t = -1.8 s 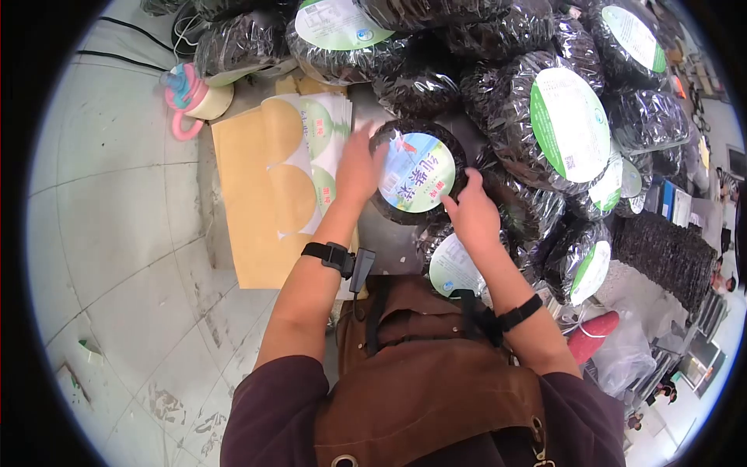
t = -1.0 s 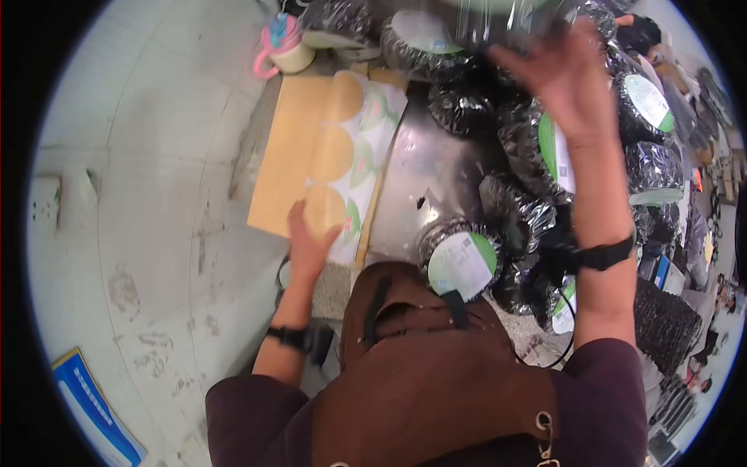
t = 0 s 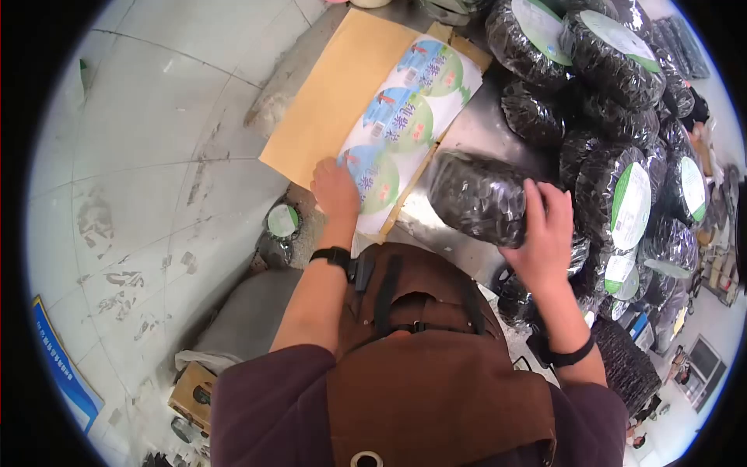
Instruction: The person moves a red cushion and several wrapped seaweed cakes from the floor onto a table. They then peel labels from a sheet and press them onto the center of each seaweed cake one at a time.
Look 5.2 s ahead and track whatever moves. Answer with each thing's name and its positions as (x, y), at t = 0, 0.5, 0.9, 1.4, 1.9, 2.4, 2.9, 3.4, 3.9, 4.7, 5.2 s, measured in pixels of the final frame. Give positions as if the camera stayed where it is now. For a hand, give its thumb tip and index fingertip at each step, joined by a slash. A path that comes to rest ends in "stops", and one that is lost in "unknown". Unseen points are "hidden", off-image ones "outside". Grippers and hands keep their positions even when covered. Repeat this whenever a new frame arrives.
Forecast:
wrapped round seaweed cake: (479, 198) (461, 219) (467, 224) (466, 225) (491, 222) (469, 212) (468, 207) hidden hidden hidden hidden
wrapped round seaweed cake: (559, 237) (559, 237) (559, 237) (559, 237) (559, 237) (559, 237) (559, 237) (559, 237) (483, 234) (465, 207) (472, 209)
wrapped round seaweed cake: (614, 196) (614, 196) (614, 196) (614, 196) (614, 196) (614, 196) (614, 196) (614, 196) (614, 196) (553, 185) (555, 193)
round blue-green label: (369, 177) (368, 176) (367, 180) (379, 185) (484, 231) (471, 223) (461, 216) hidden hidden hidden hidden
round blue-green label: (398, 119) (398, 119) (398, 119) (398, 119) (398, 119) (398, 119) (398, 119) (400, 123) (399, 121) (403, 121) (414, 120)
left hand: (339, 162)/(333, 165) (331, 157)/(327, 161) (333, 164)/(328, 163) (361, 186)/(359, 186) (454, 203)/(449, 206) (438, 204)/(434, 200) (418, 188)/(415, 161) (376, 101)/(367, 105) (372, 96)/(362, 102) (370, 100)/(364, 103) (396, 109)/(393, 108)
right hand: (505, 241)/(519, 188) (477, 283)/(477, 254) (471, 281)/(472, 252) (457, 277)/(463, 243) (508, 241)/(510, 237) (483, 233)/(498, 225) (499, 219)/(518, 176) (557, 281)/(594, 258) (522, 247)/(527, 226) (494, 186)/(516, 153) (506, 198)/(531, 167)

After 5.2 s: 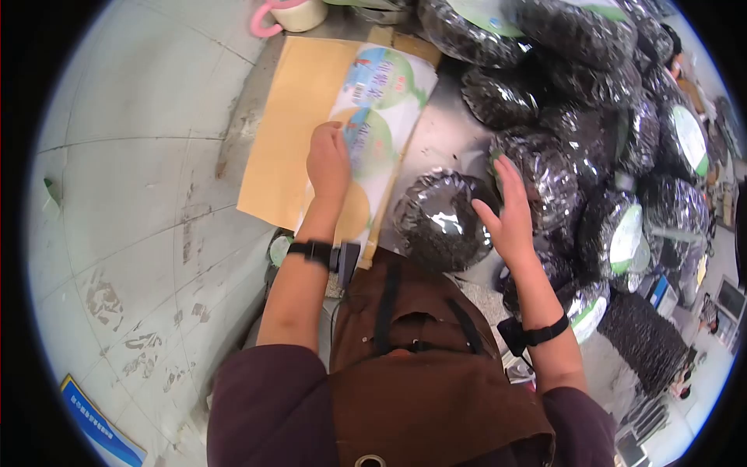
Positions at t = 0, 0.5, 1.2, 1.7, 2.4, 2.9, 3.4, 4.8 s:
wrapped round seaweed cake: (445, 219) (445, 219) (461, 235) hidden hidden hidden hidden hidden
wrapped round seaweed cake: (537, 181) (534, 171) (534, 171) (483, 200) (488, 211) (476, 209) (659, 64) hidden
wrapped round seaweed cake: (574, 28) (574, 28) (574, 28) (574, 28) (574, 28) (574, 28) (574, 28) (450, 220)
round blue-green label: (364, 142) (462, 240) (452, 250) hidden hidden hidden hidden hidden
round blue-green label: (379, 78) (379, 78) (379, 78) (381, 78) (477, 179) (474, 219) (673, 90) hidden
left hand: (343, 136)/(341, 134) (428, 222)/(419, 226) (371, 213)/(369, 189) (347, 74)/(343, 80) (459, 162)/(456, 163) (448, 197)/(442, 183) (354, 74)/(346, 68) (312, 150)/(310, 148)
right hand: (478, 203)/(500, 163) (488, 246)/(493, 237) (517, 227)/(527, 182) (477, 250)/(487, 209) (512, 232)/(528, 207) (493, 229)/(512, 215) (696, 156)/(689, 110) (499, 226)/(512, 207)

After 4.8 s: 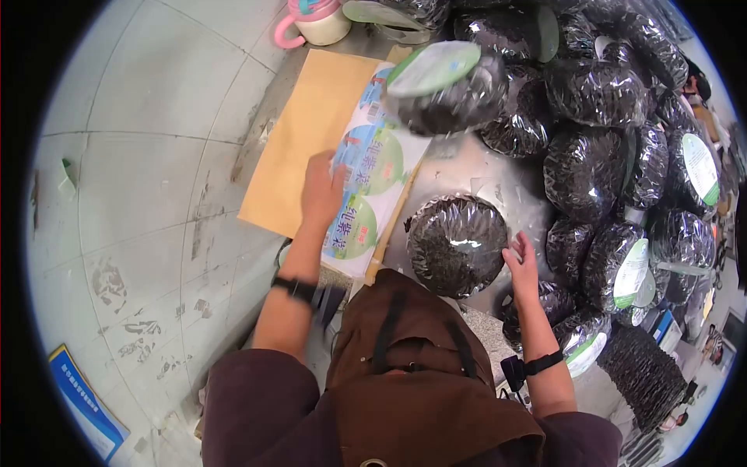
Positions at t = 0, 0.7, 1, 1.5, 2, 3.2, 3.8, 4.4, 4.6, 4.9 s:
wrapped round seaweed cake: (456, 244) (462, 251) (462, 251) (462, 251) (460, 262) hidden hidden hidden hidden hidden
wrapped round seaweed cake: (445, 88) (445, 88) (445, 88) (445, 88) (445, 88) (467, 258) (473, 259) (478, 255) (468, 262) hidden
round blue-green label: (369, 160) (370, 159) (366, 161) (466, 273) (453, 268) hidden hidden hidden hidden hidden
round blue-green label: (349, 226) (349, 226) (362, 234) (352, 234) (352, 234) (347, 227) (437, 329) (481, 265) (468, 272) hidden
left hand: (325, 164)/(324, 162) (337, 145)/(333, 148) (337, 176)/(337, 173) (433, 258)/(426, 259) (435, 279)/(438, 244) (312, 208)/(309, 211) (412, 303)/(408, 304) (454, 256)/(458, 226) (443, 269)/(450, 232) (356, 138)/(345, 120)
right hand: (503, 254)/(519, 235) (493, 285)/(512, 252) (490, 290)/(511, 255) (484, 277)/(494, 268) (481, 278)/(495, 249) (469, 302)/(465, 276) (453, 316)/(458, 291) (495, 265)/(523, 247) (490, 273)/(505, 247) (688, 119)/(680, 120)

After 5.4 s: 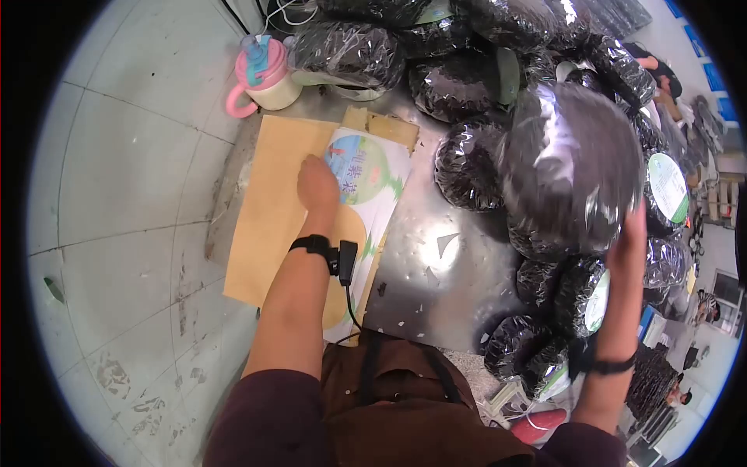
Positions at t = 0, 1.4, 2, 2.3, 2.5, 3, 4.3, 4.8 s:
wrapped round seaweed cake: (570, 169) (445, 291) (442, 303) hidden hidden hidden hidden hidden
wrapped round seaweed cake: (550, 217) (550, 217) (550, 217) (543, 214) (503, 245) (452, 283) (446, 324) (431, 310)
round blue-green label: (356, 168) (454, 311) (439, 312) hidden hidden hidden hidden hidden
round blue-green label: hidden hidden hidden hidden (337, 232) (340, 229) (427, 330) (425, 307)
white label backing sheet: (348, 233) (348, 233) (348, 233) (333, 235) hidden hidden hidden hidden
left hand: (320, 159)/(318, 165) (426, 301)/(417, 302) (358, 278)/(348, 260) (341, 268)/(327, 240) (243, 230)/(231, 220) (307, 230)/(301, 232) (407, 330)/(402, 334) (401, 307)/(391, 300)
right hand: (620, 204)/(610, 178) (462, 311)/(477, 291) (492, 289)/(497, 262) (544, 217)/(578, 188) (493, 278)/(523, 241) (476, 292)/(499, 256) (473, 330)/(477, 316) (457, 316)/(476, 302)

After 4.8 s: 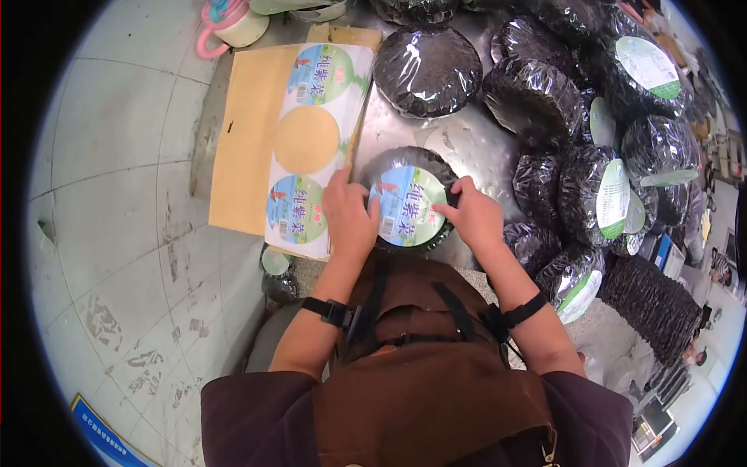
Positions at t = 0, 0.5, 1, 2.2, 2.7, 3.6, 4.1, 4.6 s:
wrapped round seaweed cake: (407, 200) (425, 34) hidden hidden hidden hidden hidden hidden
wrapped round seaweed cake: (427, 71) (422, 126) (415, 186) (422, 199) (496, 61) hidden hidden hidden
wrapped round seaweed cake: (533, 100) (533, 100) (533, 100) (533, 100) (494, 128) (422, 181) (429, 172) (422, 177)
round blue-green label: (407, 207) (449, 38) hidden hidden hidden hidden hidden hidden
round blue-green label: (296, 209) (296, 209) (298, 207) (426, 202) (494, 56) hidden hidden hidden
round blue-green label: (320, 74) (320, 74) (320, 74) (320, 74) (320, 74) (322, 74) (366, 102) (429, 182)
white label backing sheet: (308, 141) (308, 141) (308, 141) (308, 141) (308, 141) (308, 141) (307, 120) (303, 136)
left hand: (374, 200)/(361, 191) (288, 209)/(270, 194) (264, 207)/(262, 210) (387, 187)/(374, 180) (297, 160)/(288, 145) (286, 69)/(283, 76) (344, 112)/(341, 115) (394, 173)/(382, 169)
right hand: (442, 210)/(462, 193) (490, 52)/(471, 40) (398, 204)/(389, 153) (455, 205)/(478, 187) (566, 58)/(545, 47) (467, 188)/(487, 161) (465, 197)/(489, 156) (451, 188)/(471, 173)

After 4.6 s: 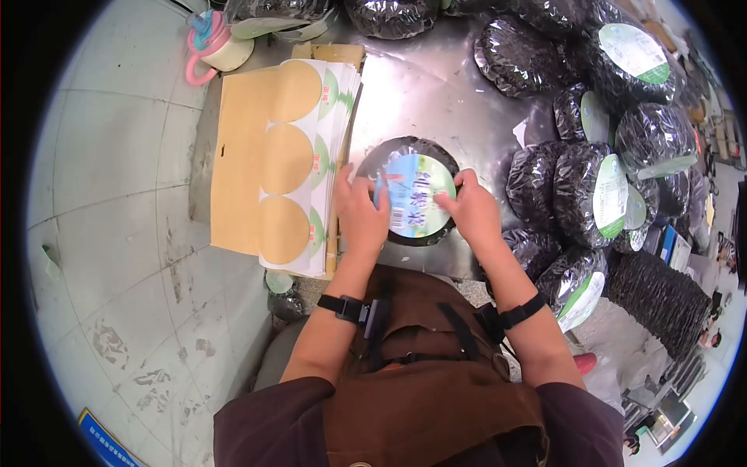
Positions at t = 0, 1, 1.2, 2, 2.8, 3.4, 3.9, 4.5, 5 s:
wrapped round seaweed cake: (519, 55) (475, 80) (405, 148) (416, 154) (416, 154) (404, 177) hidden hidden hidden
wrapped round seaweed cake: (278, 14) (278, 14) (278, 14) (278, 14) (278, 14) (278, 14) (269, 7) (428, 151) (432, 177)
round blue-green label: hidden (297, 87) (305, 91) (307, 94) (423, 176) (400, 185) hidden hidden hidden
left hand: (380, 189)/(368, 186) (223, 145)/(198, 131) (279, 114)/(274, 112) (277, 104)/(273, 102) (378, 165)/(368, 172) (362, 192)/(350, 153) (269, 222)/(259, 219) (271, 214)/(261, 212) (265, 200)/(261, 201)
right hand: (439, 200)/(460, 182) (448, 111)/(457, 68) (397, 215)/(387, 169) (409, 274)/(404, 232) (441, 181)/(448, 160) (445, 171)/(459, 146) (263, 17)/outside (444, 215)/(425, 184) (402, 198)/(395, 155)

